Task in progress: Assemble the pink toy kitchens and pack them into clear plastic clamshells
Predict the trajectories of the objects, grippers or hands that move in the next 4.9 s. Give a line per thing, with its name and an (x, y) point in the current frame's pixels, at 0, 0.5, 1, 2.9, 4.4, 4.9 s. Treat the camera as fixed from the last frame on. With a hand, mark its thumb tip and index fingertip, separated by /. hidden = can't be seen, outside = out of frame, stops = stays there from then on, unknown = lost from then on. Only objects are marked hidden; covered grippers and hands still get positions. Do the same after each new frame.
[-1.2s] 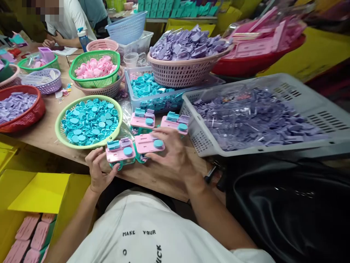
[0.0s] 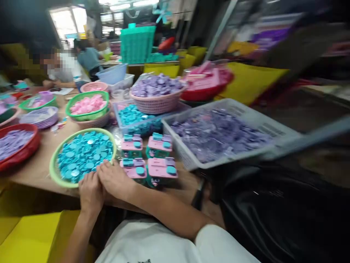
light green basket of teal discs: (84, 156) (100, 167) stops
green basket of pink pans: (87, 105) (87, 105) (94, 107) (65, 114) (62, 116) (60, 113)
shallow dusty pink basket: (92, 121) (92, 121) (100, 125) (73, 127) (73, 129) (78, 125)
left hand: (104, 178)/(105, 176) (102, 147)/(102, 151) (95, 118)/(97, 118) (68, 128)/(68, 131) (68, 129)/(69, 131) (66, 127)/(65, 130)
right hand: (104, 177)/(101, 170) (110, 148)/(109, 147) (102, 115)/(102, 115) unknown

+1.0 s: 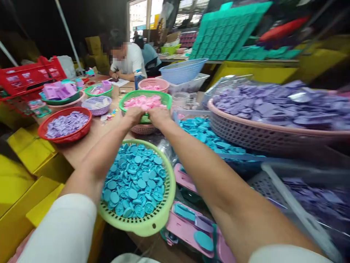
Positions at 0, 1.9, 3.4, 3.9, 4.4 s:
green basket of pink pans: (145, 104) (111, 106) stops
shallow dusty pink basket: (144, 128) (115, 124) (115, 127) (122, 123) (124, 123)
left hand: (141, 117)/(142, 116) (110, 122)/(109, 125) stops

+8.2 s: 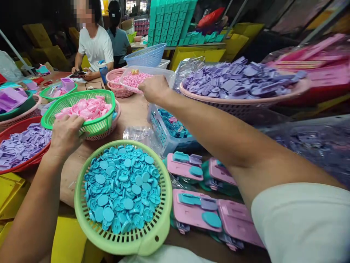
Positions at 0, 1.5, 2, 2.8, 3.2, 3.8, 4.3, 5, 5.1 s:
green basket of pink pans: (80, 113) hidden hidden (128, 119) stops
shallow dusty pink basket: (101, 130) hidden hidden (133, 139) stops
clear tub of small pink pins: (145, 80) (185, 133) (164, 105) (125, 99) (125, 103) (124, 103) (127, 103) (118, 106) (118, 103)
right hand: (145, 87)/(147, 90) (192, 140)/(187, 146) (167, 117)/(161, 121) (133, 104)/(131, 103) (138, 117)/(135, 115) (136, 120)/(135, 118) (128, 120)/(133, 122) (121, 102)/(122, 107) (130, 101)/(129, 102)

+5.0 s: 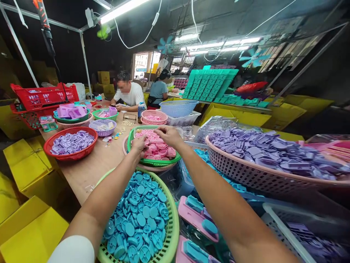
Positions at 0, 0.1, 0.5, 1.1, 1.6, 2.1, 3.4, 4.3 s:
handful of pink toy pans: hidden hidden hidden hidden hidden hidden (143, 145) (204, 226)
right hand: (153, 133)/(152, 137) (160, 134)/(159, 135) (159, 135)/(161, 135) (159, 127)/(163, 129) (155, 133)/(159, 134) (162, 128)/(162, 126) (159, 138)/(164, 133) unknown

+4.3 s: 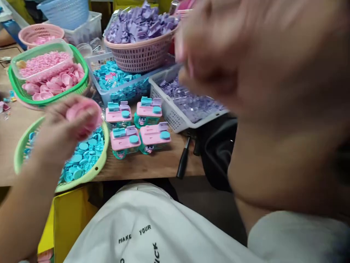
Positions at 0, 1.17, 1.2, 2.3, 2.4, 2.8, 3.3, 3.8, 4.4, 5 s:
handful of pink toy pans: (83, 115) (151, 163) (151, 162) (153, 161) stops
left hand: (106, 113)/(95, 113) (158, 162)/(152, 163) (158, 162)/(153, 163) (152, 159)/(152, 164) stops
right hand: (173, 53)/(179, 64) (165, 157)/(165, 159) (165, 157)/(166, 159) (161, 157)/(160, 158) (162, 158)/(161, 160) (165, 154)/(160, 155) (161, 158)/(161, 161) stops

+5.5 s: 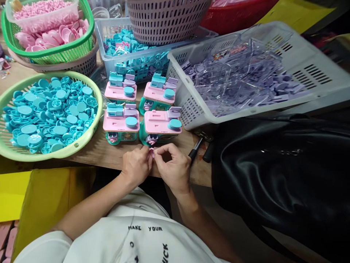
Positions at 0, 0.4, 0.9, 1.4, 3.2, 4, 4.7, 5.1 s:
handful of pink toy pans: (150, 153) (141, 147) hidden hidden hidden hidden (160, 149) (164, 151)
pink toy pan: (152, 153) (146, 144) (162, 132) (148, 76) (156, 84) (160, 85) stops
left hand: (150, 152)/(147, 154) (147, 146)/(142, 149) (166, 128)/(150, 147) (145, 69)/(144, 80) (148, 76)/(152, 72) (167, 150)/(165, 153) (161, 144)/(162, 148) (162, 149)/(157, 151)
right hand: (158, 151)/(159, 157) (154, 143)/(149, 141) (171, 139)/(161, 135) (151, 87)/(150, 86) (162, 84)/(159, 87) (184, 145)/(183, 147) (172, 154)/(173, 155) (178, 150)/(175, 151)

